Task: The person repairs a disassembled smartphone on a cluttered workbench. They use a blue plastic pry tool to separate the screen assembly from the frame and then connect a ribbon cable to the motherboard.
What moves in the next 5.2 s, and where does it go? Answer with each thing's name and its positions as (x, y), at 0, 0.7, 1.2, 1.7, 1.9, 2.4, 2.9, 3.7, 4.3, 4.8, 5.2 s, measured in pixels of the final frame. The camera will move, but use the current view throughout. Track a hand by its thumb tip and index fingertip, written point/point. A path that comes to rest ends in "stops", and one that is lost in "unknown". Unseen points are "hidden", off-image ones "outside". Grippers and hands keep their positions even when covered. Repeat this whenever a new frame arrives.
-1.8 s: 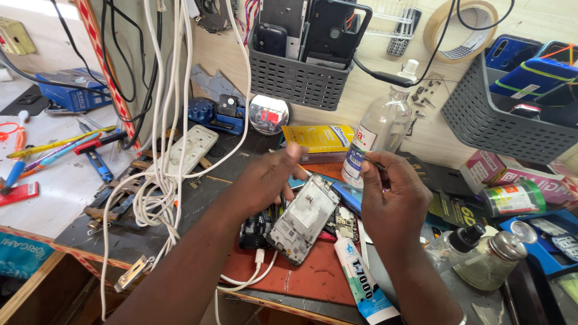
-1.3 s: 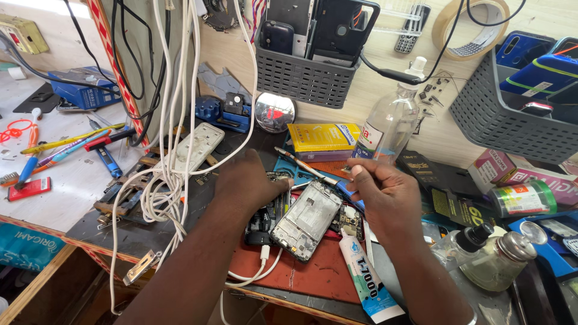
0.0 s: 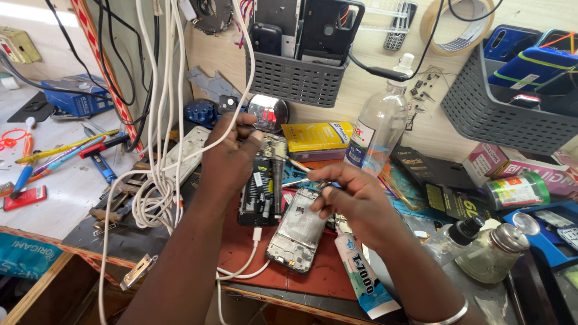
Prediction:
opened phone with exposed motherboard: (263, 181) (273, 183) (282, 156) (283, 153) (282, 156) (283, 158) (285, 157) (277, 158) (276, 152) stops
small phone circuit part: (321, 186) (321, 185) hidden hidden hidden hidden hidden (314, 186) (308, 194) stops
left hand: (262, 133)/(256, 117) (262, 129)/(263, 119) (236, 114)/(229, 104) (298, 174)/(265, 120) (295, 179)/(234, 114) (298, 175)/(298, 148) (300, 186)/(303, 145) (291, 168)/(292, 147) stops
right hand: (326, 191)/(313, 180) (326, 196)/(325, 179) (319, 194)/(310, 189) (316, 194)/(309, 190) (314, 195)/(309, 190) (312, 199)/(307, 190) (313, 200)/(309, 190) (315, 198)/(314, 188) (317, 196)/(312, 179) (318, 194)/(313, 181) (321, 188)/(315, 181)

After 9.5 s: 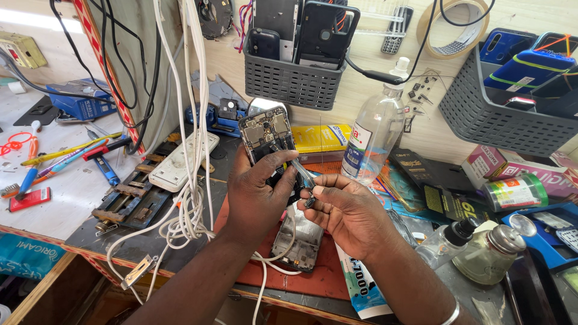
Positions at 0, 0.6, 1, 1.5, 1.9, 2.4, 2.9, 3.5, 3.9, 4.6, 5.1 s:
opened phone with exposed motherboard: (272, 155) (272, 156) (273, 156) (273, 157) (275, 161) (283, 169) (285, 171) (287, 172) stops
small phone circuit part: (311, 200) (313, 200) (314, 200) (314, 200) (314, 199) (310, 193) (309, 184) stops
left hand: (294, 170)/(294, 153) (295, 171)/(295, 153) (295, 170)/(294, 154) (297, 172)/(296, 152) (294, 169)/(280, 163) (311, 184)/(298, 180) (305, 178)/(297, 180) (307, 175)/(301, 180) (306, 176)/(304, 181) (307, 177)/(307, 183) (305, 181)/(306, 184)

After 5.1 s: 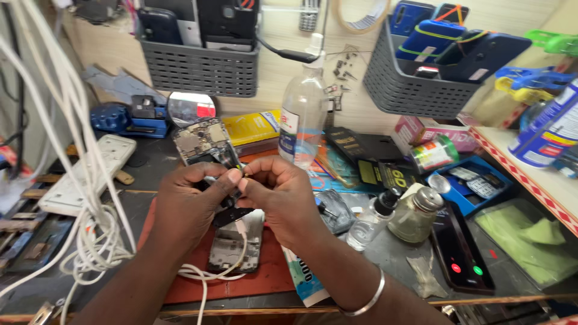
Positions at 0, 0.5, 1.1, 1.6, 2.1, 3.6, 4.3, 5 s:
opened phone with exposed motherboard: (215, 172) (218, 173) (218, 174) (216, 173) (217, 173) (223, 176) (215, 173) (196, 179)
small phone circuit part: (241, 179) (247, 177) (247, 172) (245, 172) (246, 172) (250, 176) (247, 168) hidden
left hand: (234, 176)/(236, 179) (241, 180)/(239, 180) (240, 181)/(238, 178) (238, 183)/(234, 183) (236, 182)/(234, 181) (243, 188)/(238, 186) (229, 176)/(230, 174) (207, 171)/(204, 166)
right hand: (243, 182)/(245, 175) (249, 181)/(253, 174) (252, 180)/(254, 167) (244, 185)/(247, 170) (245, 183)/(249, 168) (252, 186)/(253, 173) (249, 180)/(256, 153) (494, 258)/(492, 254)

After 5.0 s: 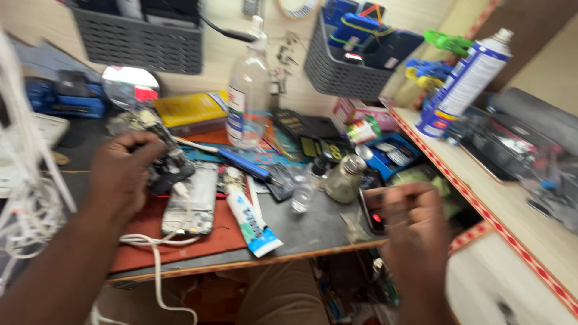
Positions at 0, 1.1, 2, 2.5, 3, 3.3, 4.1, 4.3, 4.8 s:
opened phone with exposed motherboard: (152, 153) (160, 150) (159, 154) (153, 150) (168, 151) stops
left hand: (163, 146)/(159, 141) (166, 146)/(164, 141) (178, 147)/(180, 152) (170, 138)/(172, 142) (188, 151)/(189, 153) (183, 147)/(184, 147) (184, 146)/(186, 146) (187, 149)/(189, 149) (187, 149)/(183, 149)
right hand: (396, 195)/(395, 194) (429, 213)/(432, 209) (198, 155)/(196, 140) (188, 158)/(191, 151) (191, 154)/(197, 146) (192, 154)/(193, 146) stops

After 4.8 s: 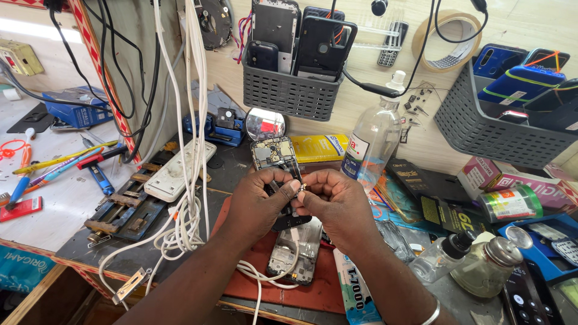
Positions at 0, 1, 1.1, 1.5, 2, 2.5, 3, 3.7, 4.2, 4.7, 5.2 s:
left hand: (297, 186)/(293, 184) (299, 188)/(296, 185) (300, 189)/(296, 185) (298, 193)/(296, 187) (301, 195)/(293, 190) (302, 196)/(295, 189) (302, 197)/(294, 189) (303, 198)/(297, 189) (303, 197)/(297, 189) (303, 198)/(295, 188) (305, 192)/(293, 183)
right hand: (301, 194)/(300, 186) (305, 189)/(303, 185) (306, 189)/(305, 185) (308, 190)/(308, 183) (313, 184)/(312, 177) (316, 182)/(314, 176) (317, 181)/(316, 175) (317, 182)/(314, 176) (319, 180)/(313, 175) (318, 182)/(313, 176) (302, 192)/(301, 189)

